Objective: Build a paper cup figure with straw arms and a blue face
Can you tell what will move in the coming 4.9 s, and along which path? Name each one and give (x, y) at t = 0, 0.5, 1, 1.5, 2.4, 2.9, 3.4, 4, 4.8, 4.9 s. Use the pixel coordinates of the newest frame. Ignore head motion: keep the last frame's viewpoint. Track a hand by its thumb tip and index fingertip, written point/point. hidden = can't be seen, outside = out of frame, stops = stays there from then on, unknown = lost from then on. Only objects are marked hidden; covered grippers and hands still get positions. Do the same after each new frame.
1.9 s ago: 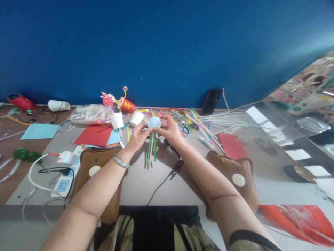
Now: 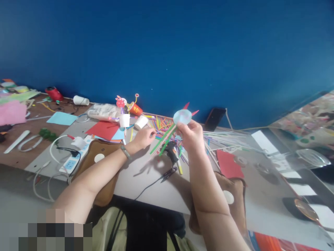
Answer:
blue paper face with red ears: (182, 117) (251, 126) (213, 110) (228, 128) (191, 151) (176, 154) (171, 149) (178, 138) stops
green and pink straw bundle: (165, 138) (185, 141) (178, 141) (179, 134) (169, 146) (161, 147) (160, 148) (163, 141) stops
white paper cup: (141, 123) (143, 126) (145, 130) (147, 134) (150, 143) (153, 146) (155, 149) (155, 150) (152, 146) (152, 146)
left hand: (154, 134)/(156, 136) (146, 123)/(146, 117) (146, 123)/(148, 111) (152, 141)/(146, 130) (153, 153)/(153, 134) unknown
right hand: (177, 122)/(178, 128) (208, 117)/(206, 124) (198, 122)/(196, 125) (206, 123)/(205, 126) (173, 148)/(177, 143) (170, 146)/(168, 146) (166, 143)/(167, 142) (171, 130)/(173, 130) (168, 130)/(170, 128) (168, 130)/(168, 129)

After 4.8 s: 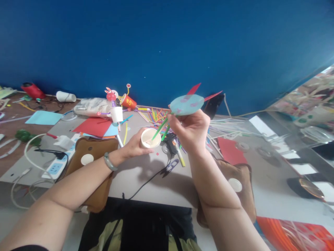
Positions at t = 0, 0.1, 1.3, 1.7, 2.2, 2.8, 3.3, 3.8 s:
blue paper face with red ears: (187, 105) (189, 104) (188, 154) (168, 211) stops
green and pink straw bundle: (162, 128) (163, 127) (164, 139) (160, 176) (162, 173) (160, 171) (163, 168) (161, 149)
white paper cup: (150, 139) (150, 138) (146, 134) (146, 135) (144, 134) (141, 131) (140, 130) (140, 124)
left hand: (154, 152)/(153, 128) (154, 152)/(154, 129) (150, 143)/(149, 126) (149, 143)/(148, 129) (145, 143)/(143, 131) (143, 140)/(138, 129) (143, 139)/(138, 128) (139, 124)/(135, 110)
right hand: (168, 114)/(170, 112) (167, 115)/(167, 113) (153, 136)/(151, 136) (152, 136)/(148, 137) (151, 129)/(149, 130) (150, 153)/(150, 149) (150, 162)/(150, 162) (149, 137)/(151, 138)

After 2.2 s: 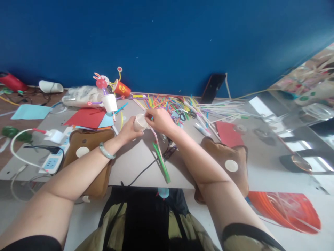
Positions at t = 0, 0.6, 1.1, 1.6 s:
green and pink straw bundle: (161, 160) (159, 158) (162, 155) (159, 137)
white paper cup: (140, 123) (138, 120) (137, 119) (135, 113)
left hand: (143, 132)/(140, 120) (140, 129)/(134, 118) (140, 129)/(134, 117) (134, 113)/(128, 97)
right hand: (148, 117)/(145, 119) (148, 142)/(148, 138) (148, 150)/(149, 150) (146, 125)/(148, 126)

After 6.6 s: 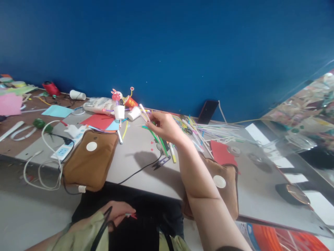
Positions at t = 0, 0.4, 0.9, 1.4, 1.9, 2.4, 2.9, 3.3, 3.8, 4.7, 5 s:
blue paper face with red ears: (129, 215) (140, 155) (148, 108) stops
green and pink straw bundle: (158, 137) (182, 126) (192, 125) (185, 127) (177, 129) (166, 111) (157, 116) (156, 114) (154, 114) (154, 120) (154, 120)
white paper cup: (134, 114) (134, 114) (141, 113) (146, 112) (143, 123) (143, 124) (132, 127) (131, 126) (128, 125) (128, 129) (128, 130)
left hand: (124, 212)/(137, 209) (149, 117)/(154, 116) (143, 112)/(142, 102) (145, 117)/(146, 104) (148, 124)/(146, 119) (152, 129)/(151, 122) (141, 137)/(154, 131) (141, 138)/(155, 133) (140, 137)/(152, 132) (140, 139)/(153, 134) (139, 140)/(154, 135)
right hand: (149, 123)/(152, 125) (177, 109)/(180, 112) (188, 106)/(190, 110) (181, 107)/(183, 111) (171, 108)/(172, 99) (159, 109)/(155, 107) (147, 112)/(148, 109) (149, 108)/(151, 106) (148, 107)/(150, 106) (141, 117)/(146, 116) (143, 117)/(148, 115)

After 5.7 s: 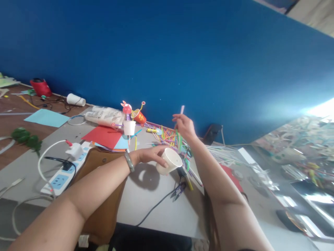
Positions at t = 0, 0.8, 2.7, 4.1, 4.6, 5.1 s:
green and pink straw bundle: (180, 137) (228, 127) (161, 193) (204, 150) (202, 152) (205, 151)
white paper cup: (169, 161) (167, 148) (167, 151) (170, 144) stops
left hand: (169, 168)/(177, 157) (171, 159)/(167, 139) (174, 158)/(173, 145) (164, 137)/(164, 141) stops
right hand: (177, 120)/(173, 116) (194, 134)/(184, 139) (174, 151)/(170, 158) (169, 142)/(168, 142) unknown

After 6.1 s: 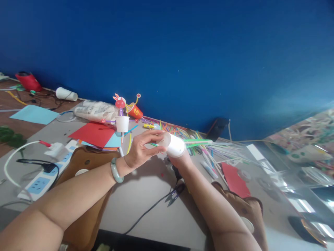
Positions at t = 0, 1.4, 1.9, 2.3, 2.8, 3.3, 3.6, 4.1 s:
green and pink straw bundle: hidden (201, 132) (175, 141) (173, 132) (185, 144) (193, 143) (194, 136) (186, 138)
white paper cup: (173, 145) (171, 141) (164, 154) (166, 153) (164, 146) (163, 144) (167, 145) (164, 147)
left hand: (166, 150)/(164, 140) (159, 137)/(155, 139) (166, 152)/(168, 146) unknown

